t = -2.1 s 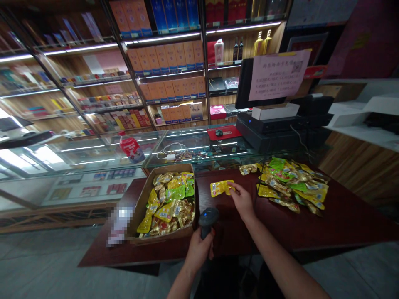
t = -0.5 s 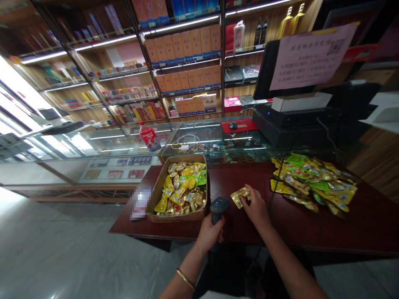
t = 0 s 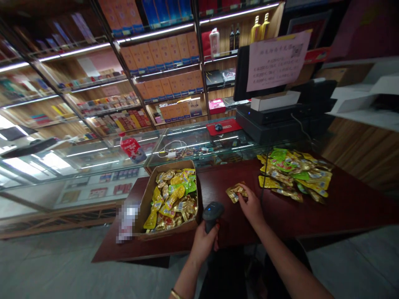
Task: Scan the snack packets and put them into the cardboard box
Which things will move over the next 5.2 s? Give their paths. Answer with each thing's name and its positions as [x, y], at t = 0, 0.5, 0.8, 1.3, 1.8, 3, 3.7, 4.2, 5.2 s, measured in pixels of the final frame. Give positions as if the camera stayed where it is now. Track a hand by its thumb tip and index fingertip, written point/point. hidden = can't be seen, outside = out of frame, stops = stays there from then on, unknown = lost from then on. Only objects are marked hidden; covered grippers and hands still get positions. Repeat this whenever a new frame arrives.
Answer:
yellow snack packet: [268, 182] [268, 182] [268, 182] [268, 182] [268, 182] [241, 189] [235, 191] [239, 189] [195, 173]
left hand: [220, 223]/[217, 224] [222, 226]/[219, 229] [223, 230]/[220, 232] [223, 231]/[219, 233] [222, 228]/[219, 231] [221, 224]/[217, 229] [219, 224]/[217, 226] [218, 227]/[217, 228] [218, 221]/[215, 225]
right hand: [240, 194]/[237, 185] [241, 194]/[234, 189] [240, 194]/[234, 189] [241, 194]/[234, 190] [240, 193]/[239, 184] [226, 202]/[228, 191] [235, 197]/[238, 182] [244, 195]/[241, 183] [200, 176]/[202, 165]

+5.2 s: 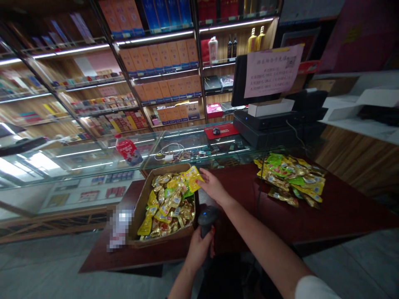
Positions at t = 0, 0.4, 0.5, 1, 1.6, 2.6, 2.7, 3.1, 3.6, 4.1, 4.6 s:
yellow snack packet: [193, 178] [183, 179] [183, 179] [183, 179] [183, 179] [183, 179] [183, 179] hidden hidden hidden hidden
yellow snack packet: [264, 172] [263, 170] [263, 169] [232, 188] [234, 192] [234, 191] [234, 189] [183, 180] stops
gold foil snack packet: hidden hidden hidden hidden hidden hidden hidden hidden [253, 177] [225, 188] [232, 191]
right hand: [198, 180]/[200, 169] [242, 177]/[253, 167] [246, 179]/[256, 169] [230, 198]/[231, 189] [237, 198]/[235, 185] [237, 195]/[236, 184] [234, 191]/[236, 182] [202, 177]/[204, 166] [231, 192]/[238, 183] [228, 190]/[230, 181] [233, 199]/[229, 185]

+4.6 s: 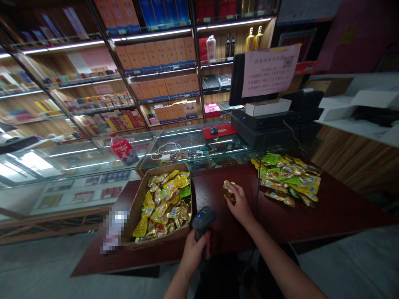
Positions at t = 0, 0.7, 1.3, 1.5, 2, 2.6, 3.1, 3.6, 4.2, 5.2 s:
black handheld barcode scanner: [203, 221] [202, 223] [203, 218] [203, 219] [203, 219] [208, 222] [210, 225] [208, 223] [206, 220] [204, 220]
gold foil snack packet: [229, 191] [231, 200] [230, 189] [203, 175] [181, 178] [181, 178] [181, 178] [181, 178] [181, 178] hidden
green snack packet: hidden [232, 191] [232, 191] [232, 191] [229, 190] [235, 189] [235, 188] [234, 189] [234, 189] [162, 191]
left hand: [211, 230]/[209, 234] [209, 233]/[210, 237] [210, 227]/[209, 230] [210, 227]/[209, 230] [210, 228]/[209, 232] [215, 233]/[213, 234] [217, 238]/[213, 240] [215, 234]/[213, 238] [214, 231]/[211, 238] [212, 230]/[210, 235]
right hand: [230, 198]/[226, 184] [234, 208]/[235, 185] [227, 194]/[236, 179] [201, 181]/[210, 165] [233, 190]/[236, 181] [236, 194]/[238, 188] [238, 192]/[236, 189] [238, 193]/[236, 190] [239, 192]/[237, 190] [239, 181]/[249, 173]

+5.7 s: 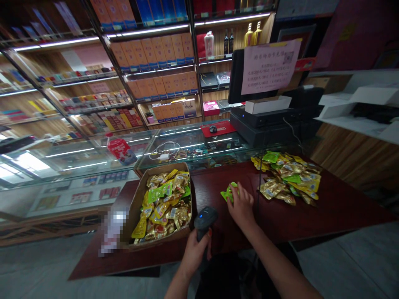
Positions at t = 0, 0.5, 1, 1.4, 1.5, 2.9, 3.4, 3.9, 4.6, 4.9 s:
green snack packet: [229, 194] [232, 193] [234, 195] [231, 197] [232, 197] [222, 188] [159, 178] stops
yellow snack packet: hidden hidden hidden hidden hidden [255, 163] [255, 163] [246, 174] [231, 192] [231, 191]
yellow snack packet: hidden hidden hidden hidden hidden [262, 166] [262, 166] [257, 169] stops
right hand: [228, 198]/[230, 187] [236, 195]/[233, 187] [242, 198]/[233, 193] [234, 196]/[240, 185] [231, 198]/[236, 185] [222, 189]/[225, 178] [216, 173]/[222, 164] [229, 188]/[239, 180] [237, 197]/[231, 190] [239, 196]/[233, 188]

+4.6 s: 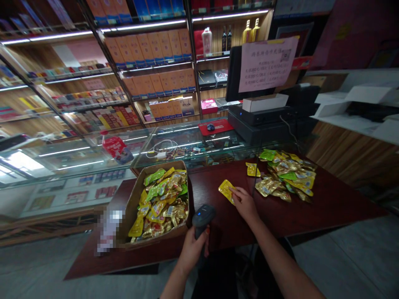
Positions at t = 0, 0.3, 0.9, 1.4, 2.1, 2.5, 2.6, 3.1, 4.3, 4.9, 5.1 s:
yellow snack packet: [228, 190] [228, 190] [229, 188] [229, 188] [226, 190] [222, 190] [223, 191] [219, 192] [228, 196] stops
left hand: [210, 229]/[209, 229] [211, 231]/[211, 230] [213, 235]/[210, 240] [213, 235]/[212, 238] [212, 236]/[210, 243] [213, 235]/[211, 240] [213, 234]/[211, 240] [213, 232]/[212, 232] [213, 232]/[212, 232] [215, 238]/[212, 242] [215, 238]/[211, 242]
right hand: [234, 195]/[228, 188] [236, 194]/[230, 187] [237, 194]/[231, 186] [238, 193]/[231, 186] [236, 194]/[229, 188] [231, 197]/[223, 191] [231, 197]/[222, 194] [229, 200]/[222, 191] [228, 204]/[223, 198] [226, 205]/[223, 195] [227, 204]/[223, 195]

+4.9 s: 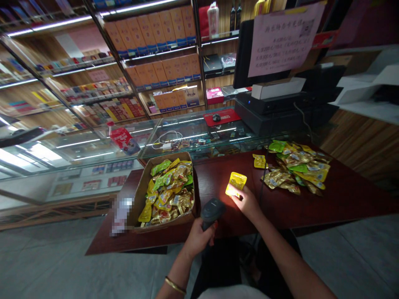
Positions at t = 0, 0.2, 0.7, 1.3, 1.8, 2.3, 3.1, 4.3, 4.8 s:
yellow snack packet: [260, 161] [260, 161] [260, 161] [260, 161] [234, 180] [229, 185] [236, 184] [203, 172] [185, 182]
left hand: [220, 226]/[216, 229] [219, 226]/[216, 229] [216, 217]/[215, 221] [215, 217]/[213, 222] [217, 218]/[214, 222] stops
right hand: [232, 195]/[229, 186] [232, 194]/[228, 185] [231, 184]/[236, 170] [216, 163]/[218, 153] [235, 181]/[232, 175] [234, 190]/[229, 181] [238, 188]/[236, 180] [209, 172]/[209, 164] [259, 176]/[271, 168]

